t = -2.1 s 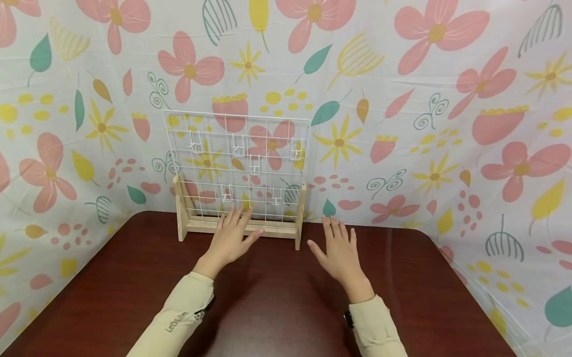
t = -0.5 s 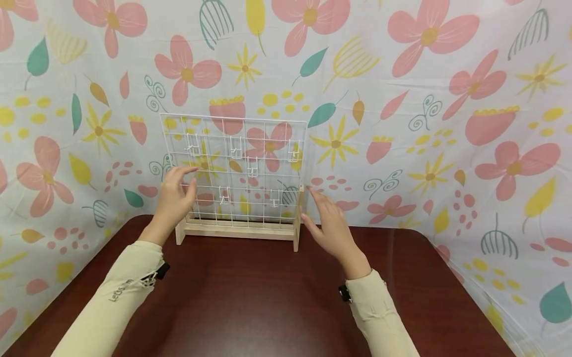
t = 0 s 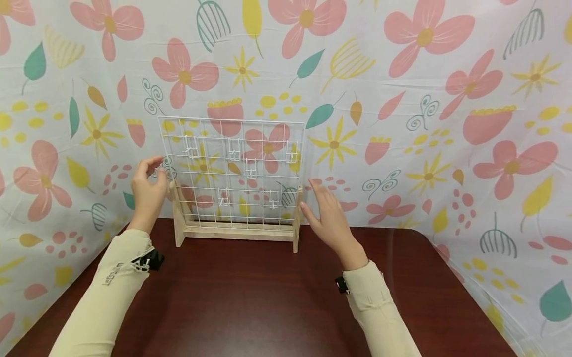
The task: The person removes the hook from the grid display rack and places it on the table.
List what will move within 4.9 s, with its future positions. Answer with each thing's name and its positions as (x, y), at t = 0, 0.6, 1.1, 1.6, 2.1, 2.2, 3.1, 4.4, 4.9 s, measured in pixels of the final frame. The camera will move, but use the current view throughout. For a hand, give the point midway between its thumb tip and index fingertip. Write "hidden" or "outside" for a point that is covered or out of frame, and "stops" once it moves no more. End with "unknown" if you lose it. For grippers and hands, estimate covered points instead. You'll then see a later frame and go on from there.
left hand: (172, 162) (176, 170) (183, 178) (184, 181) stops
right hand: (314, 192) (309, 187) (309, 188) (309, 186) (308, 172) (306, 168) (296, 156) (299, 152) (300, 147)

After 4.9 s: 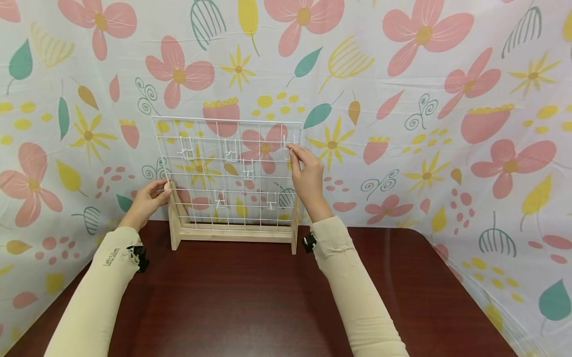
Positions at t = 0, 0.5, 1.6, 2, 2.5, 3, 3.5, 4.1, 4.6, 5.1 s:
white wire hook: (290, 146) (291, 143) (294, 165) (298, 178) (297, 195) (301, 213) (309, 228) (315, 242) (314, 253) (312, 260)
right hand: (298, 148) (298, 149) (306, 172) (307, 187) (307, 207) (313, 227) (321, 242) (327, 257) (325, 266) (323, 271)

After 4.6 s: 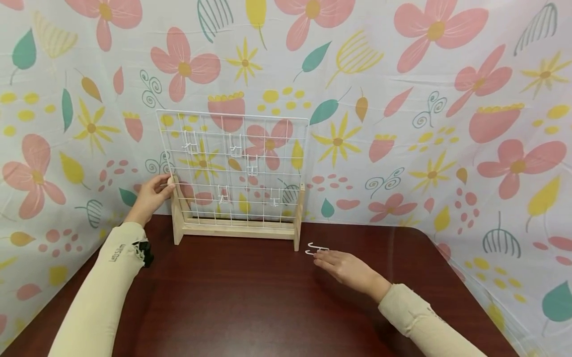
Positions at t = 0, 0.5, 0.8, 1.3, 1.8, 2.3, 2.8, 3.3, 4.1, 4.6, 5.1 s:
white wire hook: (317, 251) (315, 257) (314, 259) (312, 260) (311, 262) stops
right hand: (329, 264) (326, 268) (326, 271) (323, 274) (322, 279) (321, 281) (317, 281) (315, 271) (301, 242) (295, 223) (282, 209)

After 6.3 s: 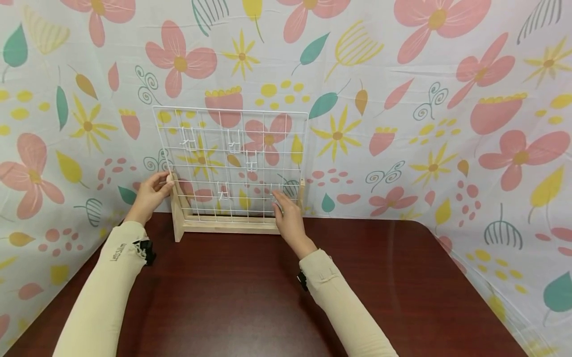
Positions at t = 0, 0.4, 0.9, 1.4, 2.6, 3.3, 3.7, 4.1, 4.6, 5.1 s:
white wire hook: (275, 191) (274, 190) (274, 191) (274, 190) (274, 184) (276, 185) (279, 194) (280, 203) (280, 214) (279, 223)
right hand: (282, 198) (282, 198) (280, 198) (280, 197) (280, 192) (285, 194) (290, 203) (292, 214) (294, 224) (294, 234)

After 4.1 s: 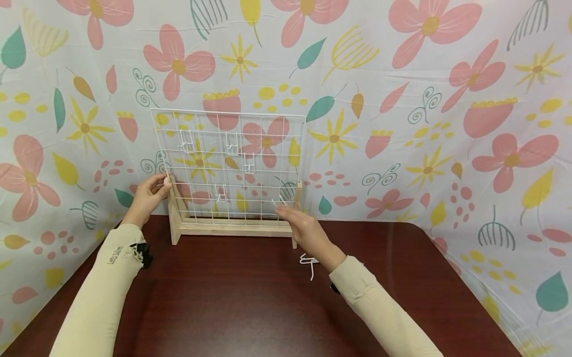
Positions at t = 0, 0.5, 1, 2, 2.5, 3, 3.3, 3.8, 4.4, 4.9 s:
white wire hook: (278, 205) (277, 215) (277, 225) (280, 242) (283, 252) (283, 256) (283, 256) (283, 258) stops
right hand: (289, 215) (292, 225) (292, 236) (293, 255) (294, 262) (294, 267) (293, 269) (293, 272) (291, 276) (291, 276)

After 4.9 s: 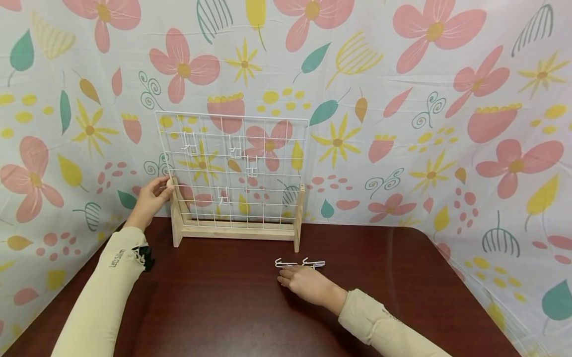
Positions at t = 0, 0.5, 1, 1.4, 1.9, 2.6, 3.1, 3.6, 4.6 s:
right hand: (293, 280) (289, 272) (285, 253) (282, 233) (280, 216) (275, 195) (271, 184) (265, 177) (260, 172)

